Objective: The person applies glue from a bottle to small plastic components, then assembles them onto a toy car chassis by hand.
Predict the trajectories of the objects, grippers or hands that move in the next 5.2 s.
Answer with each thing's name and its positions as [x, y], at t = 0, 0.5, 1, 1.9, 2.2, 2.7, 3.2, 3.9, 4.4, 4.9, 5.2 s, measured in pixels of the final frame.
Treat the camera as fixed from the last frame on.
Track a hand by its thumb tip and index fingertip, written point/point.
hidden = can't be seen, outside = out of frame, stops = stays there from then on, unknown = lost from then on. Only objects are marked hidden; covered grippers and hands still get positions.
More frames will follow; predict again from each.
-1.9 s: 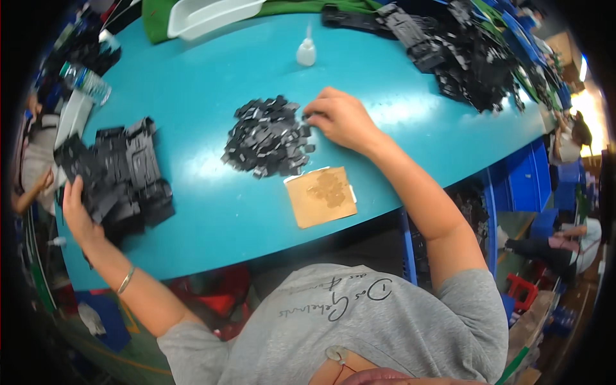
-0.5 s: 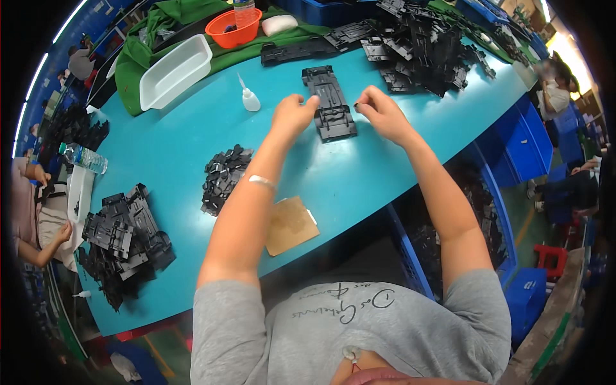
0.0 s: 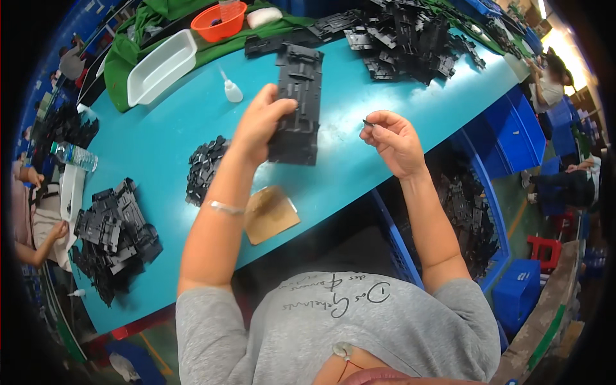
black toy car chassis: [296, 104] [178, 162] [196, 163] [194, 172] [198, 170] [204, 160] [205, 153] [202, 150] [210, 151] stops
small black plastic piece: [368, 122] [293, 181] [273, 202] [270, 205] [269, 205] [269, 206] [278, 184] [267, 205] [234, 205] stops
left hand: [293, 102]/[292, 93] [145, 172]/[176, 128] [154, 160]/[181, 124] [153, 162]/[176, 120] [159, 161]/[184, 123] [165, 153]/[192, 121] [182, 154]/[202, 128] [184, 153]/[197, 127] [194, 157]/[207, 128] stops
right hand: [373, 125]/[367, 121] [295, 174]/[295, 175] [279, 197]/[276, 195] [278, 201]/[277, 200] [278, 200]/[279, 200] [278, 200]/[278, 199] [281, 181]/[281, 186] [276, 203]/[276, 201] [245, 199]/[235, 199] stops

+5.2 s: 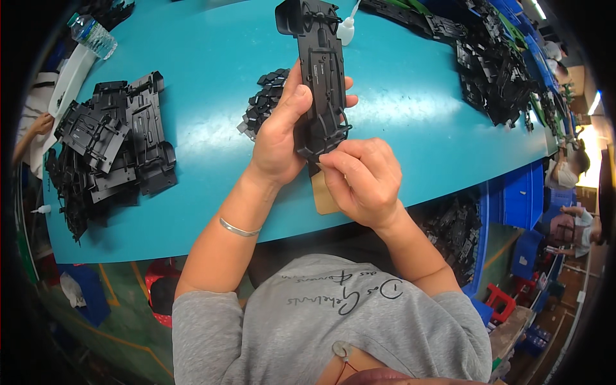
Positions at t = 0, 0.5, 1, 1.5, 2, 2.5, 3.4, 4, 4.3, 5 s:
black toy car chassis: [321, 79] [321, 77] [275, 70] [277, 73] [282, 78] [290, 84] [295, 89] [296, 91] [293, 88] [295, 81]
small black plastic piece: hidden hidden [334, 111] [355, 129] [344, 174] [340, 172] [343, 181] [341, 179] [343, 184] [378, 144]
left hand: [306, 82]/[322, 54] [309, 84]/[323, 56] [248, 61]/[287, 46] [254, 63]/[280, 45] [256, 62]/[283, 44] [259, 62]/[286, 41] [257, 60]/[296, 43] [261, 62]/[298, 45] [263, 60]/[297, 45] unknown
right hand: [331, 160]/[329, 157] [328, 160]/[324, 155] [344, 113]/[345, 107] [358, 129]/[359, 129] [349, 172]/[345, 170] [352, 172]/[351, 171] [360, 188]/[358, 183] [359, 184]/[359, 181] [359, 184]/[360, 180] [383, 142]/[378, 149]

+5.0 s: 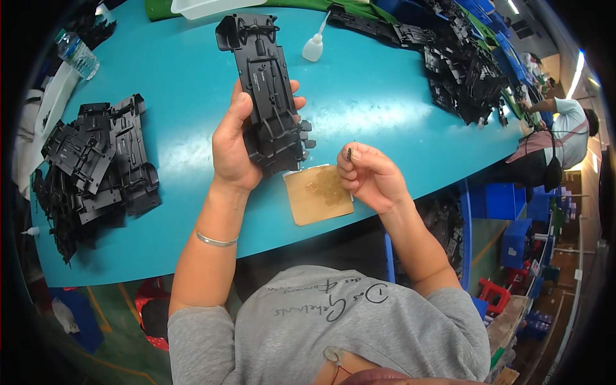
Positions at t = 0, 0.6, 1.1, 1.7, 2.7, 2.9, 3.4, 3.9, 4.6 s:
black toy car chassis: [267, 100] [269, 94] [276, 94] [279, 95] [271, 91] [235, 84] [53, 176] hidden hidden
small black plastic piece: [349, 154] [340, 155] [312, 151] [309, 159] [310, 156] hidden hidden hidden hidden
small white glue bottle: [313, 48] [313, 48] [313, 48] [313, 48] [313, 48] [313, 48] [339, 52] [383, 159] [368, 185]
right hand: [354, 151]/[350, 159] [346, 151]/[343, 152] [325, 156]/[322, 152] [321, 162]/[319, 155] [315, 161]/[319, 150] [327, 98]/[331, 80] [333, 58]/[336, 52] [392, 164]/[387, 148] [387, 184]/[381, 174]

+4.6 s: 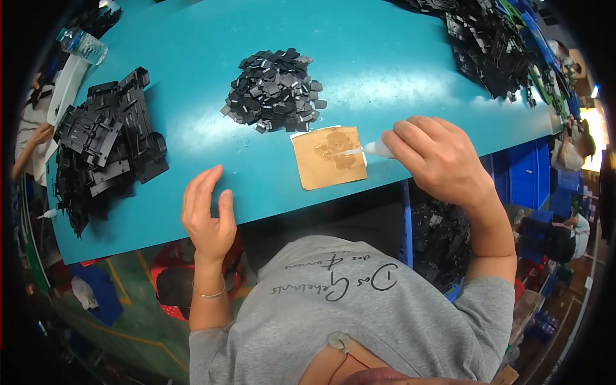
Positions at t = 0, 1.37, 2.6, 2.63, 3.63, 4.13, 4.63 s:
small white glue bottle: [381, 148] [380, 138] outside outside outside stops
pile of black toy car chassis: [486, 50] [486, 50] [486, 50] [486, 50] [473, 48] [451, 62] [430, 53]
left hand: [225, 190]/[221, 170] [227, 190]/[222, 171] [288, 146]/[298, 119] [313, 133]/[331, 107] [428, 12]/outside [421, 31]/[412, 23] [381, 14]/[368, 6]
right hand: [405, 151]/[398, 138] [402, 140]/[397, 132] [269, 10]/[277, 1] [267, 9]/[275, 1] [506, 59]/[500, 57] [475, 70]/[468, 69] [461, 54]/[453, 69]

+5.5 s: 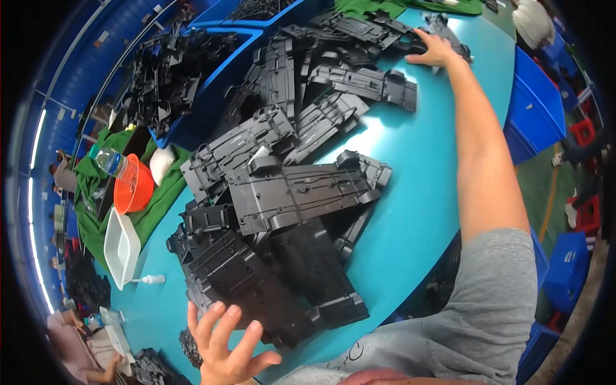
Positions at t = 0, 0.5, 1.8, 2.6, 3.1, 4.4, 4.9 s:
pile of black toy car chassis: [289, 188] [282, 190] [279, 209] [252, 241] stops
black toy car chassis: hidden hidden [337, 178] [172, 375] [171, 360] [180, 364] [178, 361]
small black plastic piece: hidden hidden hidden hidden [230, 342] [247, 372] [243, 370]
left hand: [283, 358]/[253, 323] [284, 383]/[249, 361] outside [167, 380]/[161, 360] [157, 367]/[159, 346] [160, 368]/[164, 345] [162, 364]/[166, 345]
right hand: [409, 62]/[410, 29] [397, 112]/[395, 92] [372, 157]/[346, 155] [230, 343]/[225, 333] [231, 344]/[231, 341] [258, 375]/[251, 375] [244, 369]/[241, 367]

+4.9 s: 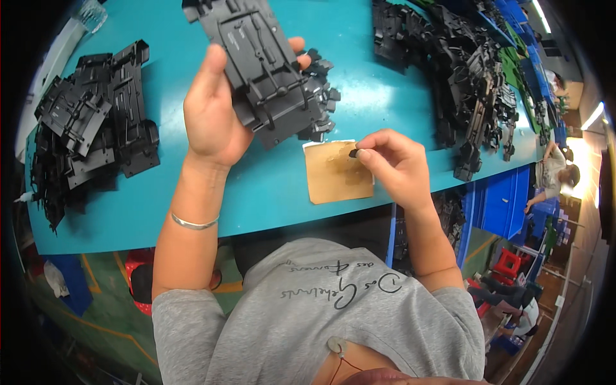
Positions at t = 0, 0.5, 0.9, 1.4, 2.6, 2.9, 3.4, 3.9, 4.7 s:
black toy car chassis: [255, 65] [263, 65] [265, 63] [272, 62] [260, 58] [259, 58] [263, 66] [267, 69] [265, 64]
small black plastic piece: [354, 153] [363, 140] [325, 155] [289, 159] hidden hidden hidden hidden hidden
small black plastic piece: hidden hidden hidden hidden [338, 95] [335, 102] [361, 156] [338, 167] [360, 149]
left hand: [212, 44]/[275, 30] [225, 53]/[284, 41] [230, 52]/[295, 47] [249, 60]/[315, 61] [233, 56]/[301, 51] [235, 58]/[305, 54] [227, 54]/[297, 49] [228, 54]/[297, 48] [230, 57]/[301, 53]
right hand: [361, 152]/[358, 147] [369, 139]/[363, 136] [335, 153]/[339, 149] [299, 156]/[300, 150] [343, 101]/[344, 94] [342, 104]/[348, 102] [365, 155]/[364, 151] [349, 165]/[346, 162] [367, 146]/[364, 148]

